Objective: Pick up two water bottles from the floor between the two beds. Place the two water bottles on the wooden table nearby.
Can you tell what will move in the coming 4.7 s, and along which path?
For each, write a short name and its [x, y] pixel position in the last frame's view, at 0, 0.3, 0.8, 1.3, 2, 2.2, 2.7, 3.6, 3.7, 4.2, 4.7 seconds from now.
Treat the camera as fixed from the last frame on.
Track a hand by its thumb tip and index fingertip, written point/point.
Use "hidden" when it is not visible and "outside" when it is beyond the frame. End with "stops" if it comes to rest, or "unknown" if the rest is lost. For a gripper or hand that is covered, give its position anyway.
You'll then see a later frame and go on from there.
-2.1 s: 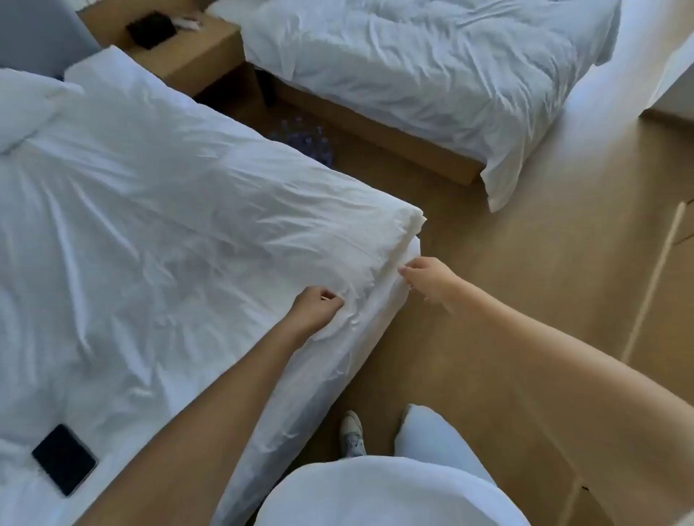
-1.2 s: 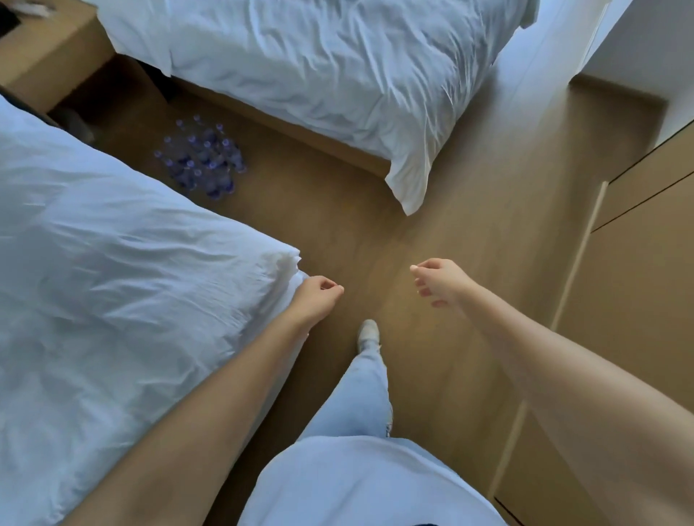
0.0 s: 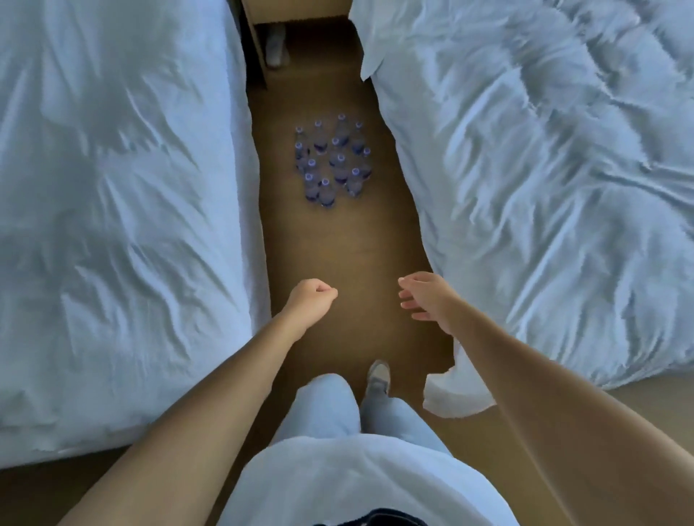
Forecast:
water bottle with blue cap: [326, 193] [326, 193] [326, 193] [326, 193] [326, 193] [328, 193] [331, 188] [363, 133] [369, 138] [394, 225] [465, 363]
water bottle with blue cap: [355, 182] [355, 182] [355, 182] [355, 182] [355, 182] [354, 183] [355, 181] [389, 132] [396, 142] [416, 266] [467, 430]
left hand: [332, 287]/[334, 292] [310, 228]/[311, 232] [304, 118]/[306, 120] [316, 126]/[313, 132] [334, 187]/[325, 180] [331, 193]/[326, 184] [335, 185]/[331, 176] [360, 129]/[369, 117] [366, 135]/[376, 122] [386, 225]/[409, 217] [460, 365]/[487, 368]
right hand: [399, 278]/[400, 282] [380, 204]/[380, 208] [346, 110]/[345, 113] [354, 114]/[353, 117] [346, 179]/[355, 172] [348, 183]/[356, 175] [349, 179]/[355, 170] [376, 121]/[393, 116] [383, 128]/[402, 125] [406, 249]/[432, 254] [469, 411]/[494, 439]

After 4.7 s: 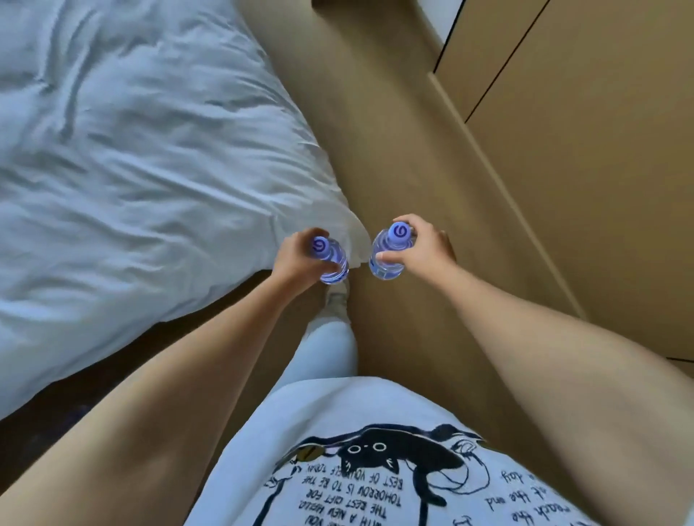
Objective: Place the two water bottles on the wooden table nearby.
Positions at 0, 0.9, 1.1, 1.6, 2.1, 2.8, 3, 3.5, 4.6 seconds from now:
water bottle with blue cap: [330, 259] [391, 27] outside outside outside outside outside outside outside
water bottle with blue cap: [390, 251] [456, 5] outside outside outside outside outside outside outside
left hand: [334, 269]/[329, 242] [403, 18]/[392, 3] outside outside outside outside outside outside outside
right hand: [376, 258]/[391, 230] [448, 1]/outside outside outside outside outside outside outside outside

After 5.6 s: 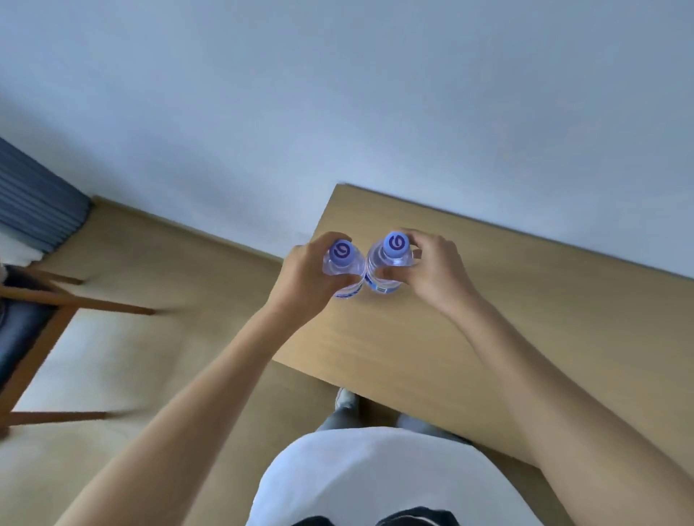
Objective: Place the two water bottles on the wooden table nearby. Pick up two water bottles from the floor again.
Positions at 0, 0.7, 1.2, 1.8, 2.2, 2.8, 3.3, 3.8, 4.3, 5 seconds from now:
water bottle with blue cap: [344, 268] [354, 181] [361, 163] [359, 166] [359, 166] hidden hidden hidden hidden hidden
water bottle with blue cap: [389, 261] [391, 185] [397, 174] [396, 180] [396, 180] hidden hidden hidden hidden hidden
left hand: [357, 279]/[352, 249] [361, 183]/[358, 158] [372, 160]/[365, 137] [388, 220]/[383, 190] [512, 367]/[516, 348] outside outside unknown
right hand: [374, 274]/[381, 249] [378, 181]/[391, 164] [384, 167]/[408, 150] [420, 224]/[455, 208] [539, 385]/[579, 390] outside outside unknown

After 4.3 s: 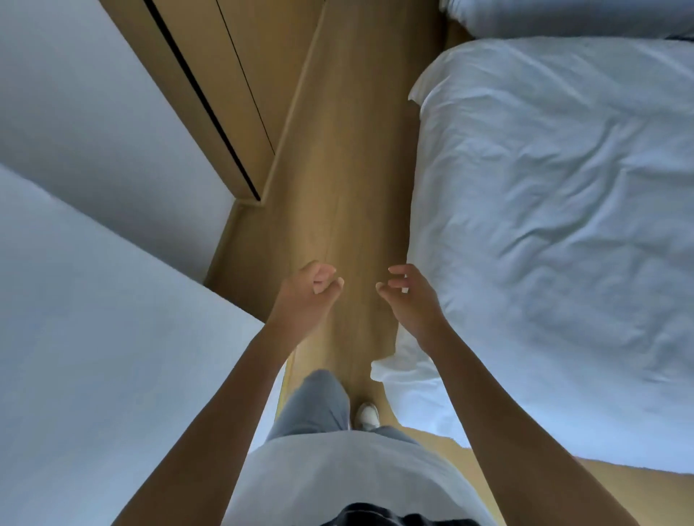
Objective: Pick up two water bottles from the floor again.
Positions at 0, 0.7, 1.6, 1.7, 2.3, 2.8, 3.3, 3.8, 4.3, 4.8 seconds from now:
left hand: [341, 276]/[336, 268] [390, 30]/[387, 33] outside outside outside outside outside outside outside [626, 51]/[628, 52]
right hand: [378, 279]/[388, 266] [413, 40]/[420, 42] outside outside outside outside outside outside outside [636, 65]/[641, 75]

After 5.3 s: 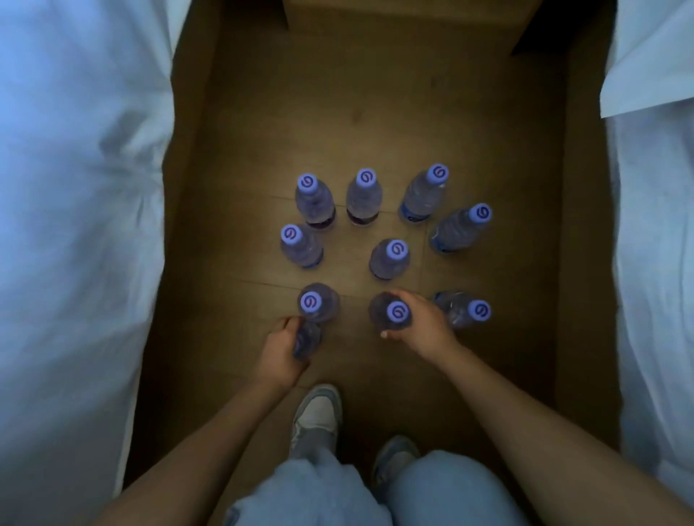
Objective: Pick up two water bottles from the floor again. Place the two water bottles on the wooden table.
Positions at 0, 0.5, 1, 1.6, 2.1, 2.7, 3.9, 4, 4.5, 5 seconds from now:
water bottle with blue cap: [305, 339] [301, 358] [322, 470] hidden hidden hidden hidden hidden hidden hidden
water bottle with blue cap: [389, 311] [398, 337] [509, 444] hidden hidden hidden hidden hidden hidden hidden
left hand: [311, 360]/[304, 322] [306, 385]/[302, 341] unknown
right hand: [382, 336]/[390, 293] [386, 366]/[397, 309] unknown

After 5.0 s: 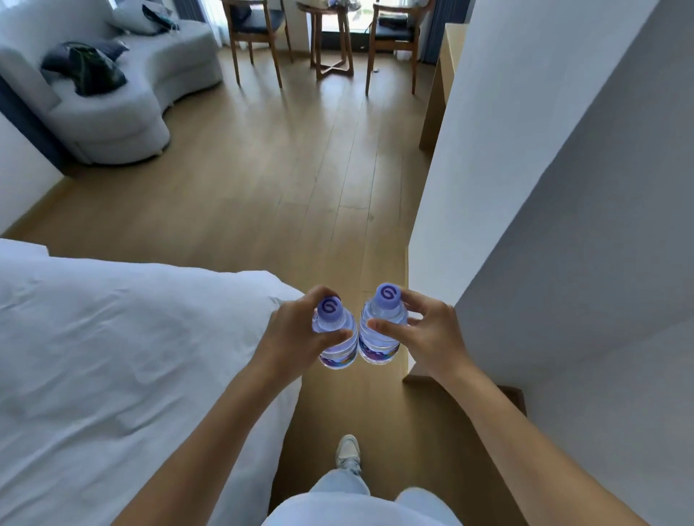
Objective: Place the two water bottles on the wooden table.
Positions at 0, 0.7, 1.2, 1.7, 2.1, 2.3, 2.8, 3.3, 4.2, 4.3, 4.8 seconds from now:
water bottle with blue cap: [335, 332] [338, 146] [351, 83] [377, 33] [415, 9] [427, 3] outside outside outside outside outside
water bottle with blue cap: [382, 324] [366, 144] [374, 87] [395, 39] [431, 13] [442, 4] outside outside outside outside outside
left hand: [351, 331]/[337, 303] [348, 145]/[340, 132] [357, 82]/[354, 73] [382, 32]/[383, 27] [419, 10]/[419, 5] [431, 6]/outside outside outside outside outside outside
right hand: [370, 322]/[378, 291] [358, 130]/[365, 122] [368, 76]/[375, 69] [390, 32]/[397, 21] [427, 8]/outside outside outside outside outside outside outside

